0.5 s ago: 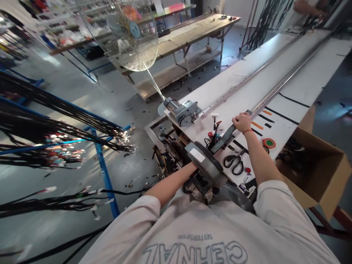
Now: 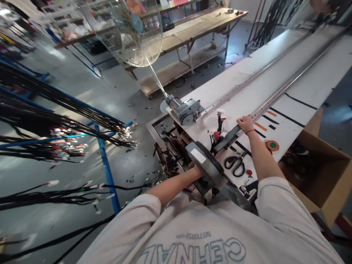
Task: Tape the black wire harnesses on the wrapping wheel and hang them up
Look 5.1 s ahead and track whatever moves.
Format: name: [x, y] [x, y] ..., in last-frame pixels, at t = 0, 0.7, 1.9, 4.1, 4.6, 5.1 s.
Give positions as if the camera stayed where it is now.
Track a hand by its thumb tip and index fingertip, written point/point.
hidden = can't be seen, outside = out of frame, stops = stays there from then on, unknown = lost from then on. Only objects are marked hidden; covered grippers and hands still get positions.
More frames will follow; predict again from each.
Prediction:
black wire harness: hidden [213, 145] [193, 176] [194, 171] stops
sliding metal bar with red toggle clamp: [227, 138] [231, 131] stops
right hand: [238, 120]/[241, 125] [270, 150]/[271, 144] [247, 171]/[258, 170] [255, 170]/[263, 180] stops

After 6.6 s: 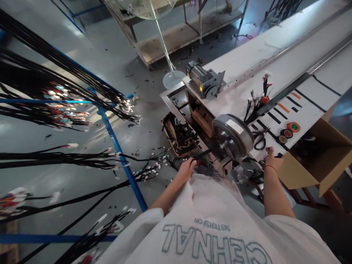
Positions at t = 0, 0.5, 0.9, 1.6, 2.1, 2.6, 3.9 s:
black wire harness: [247, 120] [252, 121] [256, 119] [253, 121] [254, 120] [255, 124] [259, 123]
left hand: [195, 161]/[195, 164] [208, 154]/[208, 160] [214, 147]/[215, 156] [214, 132]/[205, 125] [211, 132]/[206, 129] [196, 167]/[196, 168] [187, 170]/[186, 170]

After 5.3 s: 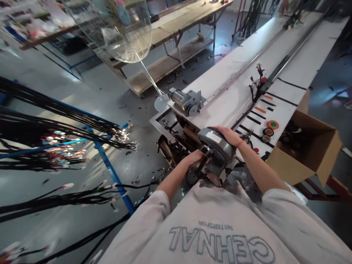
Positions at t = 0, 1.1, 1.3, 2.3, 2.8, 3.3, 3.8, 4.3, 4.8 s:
black wire harness: [238, 123] [230, 125] [230, 125] [238, 127] [243, 122] [246, 121] stops
black-handled scissors: [246, 137] [225, 178] [245, 184] [241, 143] stops
left hand: [209, 150]/[208, 156] [192, 147]/[189, 143] [199, 152]/[195, 161] [207, 161]/[215, 170] [211, 160]/[216, 170] [209, 160]/[212, 176] [212, 175]/[202, 186] [207, 166]/[205, 167] [207, 158]/[205, 166]

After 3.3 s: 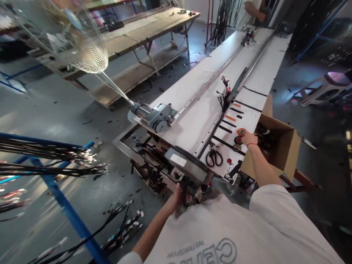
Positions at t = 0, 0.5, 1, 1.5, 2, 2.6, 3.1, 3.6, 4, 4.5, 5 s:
black wire harness: [212, 135] [211, 135] [212, 133] [211, 134] [209, 137] [209, 136] [211, 135] [205, 138] [198, 138] [193, 138] [199, 136]
left hand: [179, 183]/[186, 198] [180, 202]/[172, 216] [176, 191]/[176, 190] [175, 182]/[176, 188] [175, 177]/[178, 180] [172, 190]/[171, 181] [172, 185]/[172, 177] [168, 181]/[169, 173] [172, 182]/[174, 175] [176, 184]/[177, 178] [173, 190]/[175, 195]
right hand: [243, 138]/[243, 134] [242, 138]/[243, 134] [241, 138]/[243, 134] [234, 155]/[238, 148] [233, 156]/[241, 154] [233, 156]/[240, 154] [220, 173]/[223, 162] [178, 177]/[176, 175] [178, 177]/[175, 177] [168, 177]/[163, 170] [230, 156]/[240, 160]

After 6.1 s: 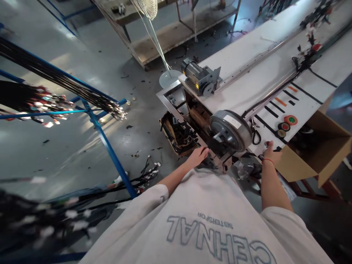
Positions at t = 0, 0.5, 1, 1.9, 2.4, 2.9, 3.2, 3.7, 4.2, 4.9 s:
black wire harness: [264, 99] [266, 98] [266, 98] [266, 98] [268, 97] [269, 97] [270, 96] [272, 93] stops
left hand: [209, 148]/[209, 154] [215, 138]/[206, 129] unknown

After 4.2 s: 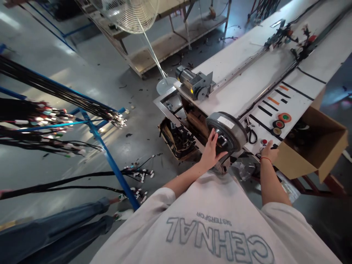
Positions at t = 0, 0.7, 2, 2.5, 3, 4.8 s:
left hand: [225, 153]/[215, 133] [209, 158]/[209, 161] unknown

